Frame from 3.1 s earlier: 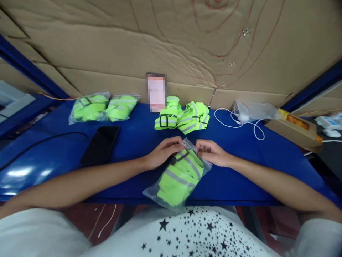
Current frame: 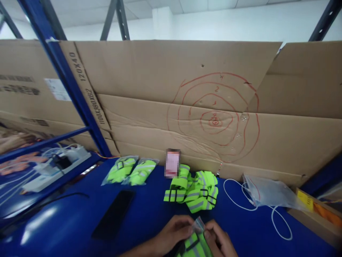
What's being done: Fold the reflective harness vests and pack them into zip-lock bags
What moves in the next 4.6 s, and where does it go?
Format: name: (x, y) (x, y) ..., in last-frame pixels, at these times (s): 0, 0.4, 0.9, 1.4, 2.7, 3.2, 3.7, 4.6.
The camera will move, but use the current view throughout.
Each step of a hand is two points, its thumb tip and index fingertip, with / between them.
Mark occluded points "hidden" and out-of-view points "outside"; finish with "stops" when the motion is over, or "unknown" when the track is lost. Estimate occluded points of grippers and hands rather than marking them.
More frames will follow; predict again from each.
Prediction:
neon vest packed in zip-lock bag: (196, 245) outside outside outside outside (158, 234) (126, 197) (126, 197)
left hand: (195, 230)/(199, 233) (198, 227)/(198, 231) (196, 223)/(194, 227) (195, 224)/(194, 225) (192, 227)/(192, 203) unknown
right hand: (203, 234)/(203, 241) (200, 228)/(203, 233) (194, 226)/(199, 227) (194, 227)/(197, 226) (206, 210)/(206, 220) (197, 219)/(197, 228) (197, 232)/(195, 232) (215, 210)/(205, 193)

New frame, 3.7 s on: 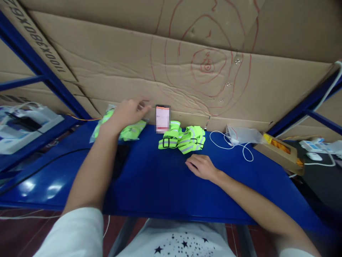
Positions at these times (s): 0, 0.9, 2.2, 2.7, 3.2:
neon reflective harness vest: (192, 139) (192, 139) (197, 142) (213, 132) (239, 145)
left hand: (151, 107)/(148, 102) (161, 128)/(164, 121) (165, 130)/(165, 124) (184, 140)/(190, 122) (195, 157)/(206, 148)
right hand: (188, 164)/(186, 165) (201, 152)/(193, 142) (208, 144)/(203, 138) (227, 107)/(229, 101) (258, 92)/(257, 88)

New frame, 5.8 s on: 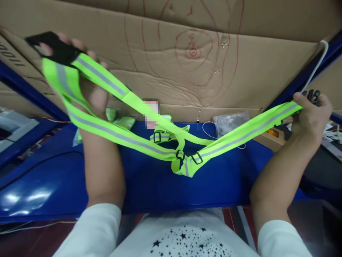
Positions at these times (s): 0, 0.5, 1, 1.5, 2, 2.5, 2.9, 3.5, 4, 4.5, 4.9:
neon reflective harness vest: (186, 156) (188, 154) (192, 151) (190, 152) (188, 152) (186, 152) (186, 151) (187, 138) (193, 135) (194, 136) (192, 138)

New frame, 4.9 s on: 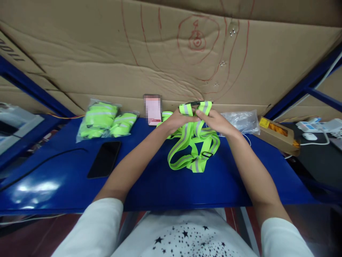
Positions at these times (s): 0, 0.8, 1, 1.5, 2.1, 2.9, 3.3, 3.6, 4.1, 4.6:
neon reflective harness vest: (194, 136) (196, 137) (196, 138) (195, 142) (201, 141) (196, 142) (201, 135) (195, 139) (192, 141) (194, 136)
left hand: (202, 120)/(202, 112) (207, 134)/(210, 125) (208, 136)/(211, 127) (206, 133)/(206, 125) (206, 145)/(213, 140) (209, 137)/(214, 130) (211, 145)/(217, 142) (212, 143)/(217, 138) (211, 135)/(215, 129) (210, 138)/(214, 132)
right hand: (197, 111)/(191, 106) (202, 105)/(204, 110) (201, 106)/(201, 106) (192, 122)/(193, 120) (205, 101)/(202, 111) (195, 117)/(197, 113) (215, 98)/(209, 106) (204, 105)/(205, 110) (192, 121)/(197, 116) (201, 110)/(204, 112)

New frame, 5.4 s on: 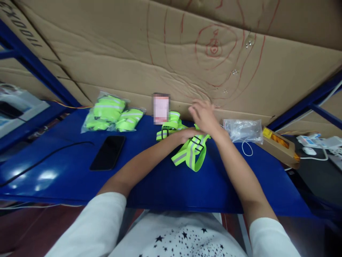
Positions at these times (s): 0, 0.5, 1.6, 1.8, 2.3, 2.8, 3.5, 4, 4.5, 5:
neon reflective harness vest: (193, 148) (193, 147) (198, 141) (197, 142) (205, 134) (206, 134) (211, 136) (210, 132) (207, 125) (206, 120)
left hand: (209, 130)/(207, 133) (205, 131)/(206, 131) (213, 136)/(212, 132) (211, 139)/(210, 133) (214, 140)/(214, 132) (217, 146)/(216, 142) (218, 154)/(220, 143) (213, 147)/(213, 138) (215, 141)/(214, 133) (211, 131)/(203, 132)
right hand: (188, 110)/(189, 111) (168, 112)/(166, 112) (207, 116)/(205, 119) (200, 122)/(201, 122) (205, 115)/(206, 106) (206, 116)/(214, 124) (221, 103)/(221, 117) (210, 111)/(207, 122) (207, 124)/(208, 103) (204, 115)/(205, 110)

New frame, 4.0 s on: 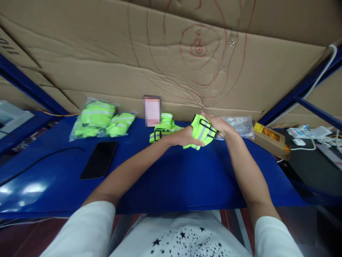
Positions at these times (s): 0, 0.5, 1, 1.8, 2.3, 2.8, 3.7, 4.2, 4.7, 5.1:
neon reflective harness vest: (201, 131) (197, 124) (196, 119) (191, 116) (189, 119) (186, 151) (183, 149) (181, 144) (180, 145) (180, 142)
clear zip-lock bag: (238, 127) (238, 127) (238, 127) (238, 127) (238, 127) (199, 126) (192, 125) stops
left hand: (205, 146)/(205, 137) (206, 140)/(205, 132) (201, 130)/(195, 132) (186, 108)/(188, 106) (190, 110)/(191, 111) (190, 149)/(186, 135) (187, 145)/(183, 139) (182, 141)/(176, 136) (186, 146)/(177, 132) (182, 141)/(175, 128)
right hand: (200, 111)/(199, 121) (196, 124)/(196, 103) (193, 115)/(194, 110) (199, 107)/(189, 108) (203, 116)/(206, 110) (204, 136)/(201, 134) (195, 144)/(191, 141) (194, 148)/(193, 148) (195, 149)/(187, 143) (196, 147)/(191, 140)

